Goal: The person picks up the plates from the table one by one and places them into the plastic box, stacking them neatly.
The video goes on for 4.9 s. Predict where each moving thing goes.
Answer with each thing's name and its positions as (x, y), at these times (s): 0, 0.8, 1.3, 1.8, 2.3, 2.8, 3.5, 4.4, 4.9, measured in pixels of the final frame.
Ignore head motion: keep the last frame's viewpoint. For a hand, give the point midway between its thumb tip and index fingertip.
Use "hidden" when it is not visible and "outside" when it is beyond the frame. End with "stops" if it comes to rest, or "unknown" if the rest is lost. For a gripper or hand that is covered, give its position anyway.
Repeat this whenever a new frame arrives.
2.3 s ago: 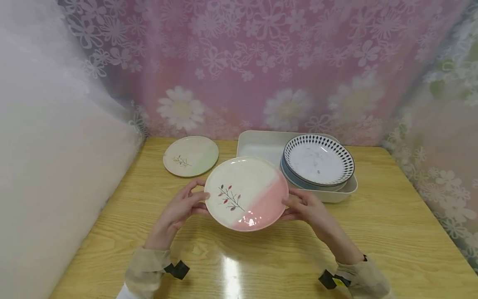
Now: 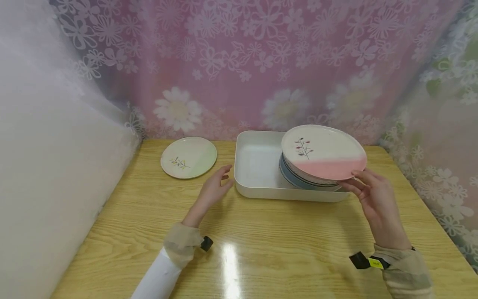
pink and cream plate: (323, 153) (328, 163) (325, 162) (323, 160) (321, 159) stops
left hand: (238, 172) (242, 171) (242, 171) (242, 171) (242, 170) (241, 170) (224, 164) (165, 157) (168, 168)
right hand: (356, 166) (357, 174) (356, 172) (352, 173) (359, 169) (356, 170) (359, 176) (357, 180) (357, 181)

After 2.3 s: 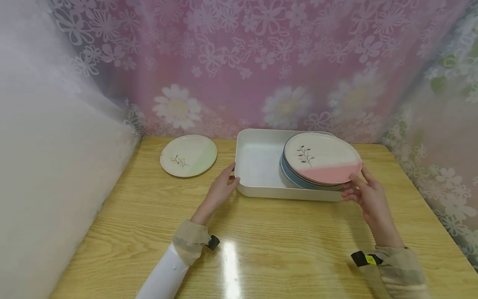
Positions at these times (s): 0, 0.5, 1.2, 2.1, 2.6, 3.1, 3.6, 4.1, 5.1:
green and cream plate: (188, 155) (188, 155) (188, 155) (188, 155) (189, 156) (188, 156) (188, 157) (187, 157) (208, 155)
left hand: (242, 169) (242, 169) (224, 162) (164, 155) (168, 167) (166, 164) (169, 165) (170, 163) (183, 160)
right hand: (361, 169) (358, 170) (361, 176) (358, 179) (359, 180) (359, 180) (360, 181) (360, 180) (364, 173)

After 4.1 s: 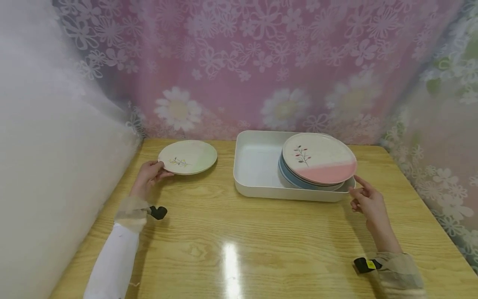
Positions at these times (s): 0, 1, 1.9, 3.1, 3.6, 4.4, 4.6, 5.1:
green and cream plate: (187, 157) (207, 155) (259, 204) (280, 180) (314, 145) (326, 155) stops
left hand: (170, 164) (183, 161) (227, 191) (235, 171) (238, 170) (243, 170) stops
right hand: (357, 180) (360, 173) (299, 202) (322, 182) (352, 158) (358, 163) (356, 165) (356, 170)

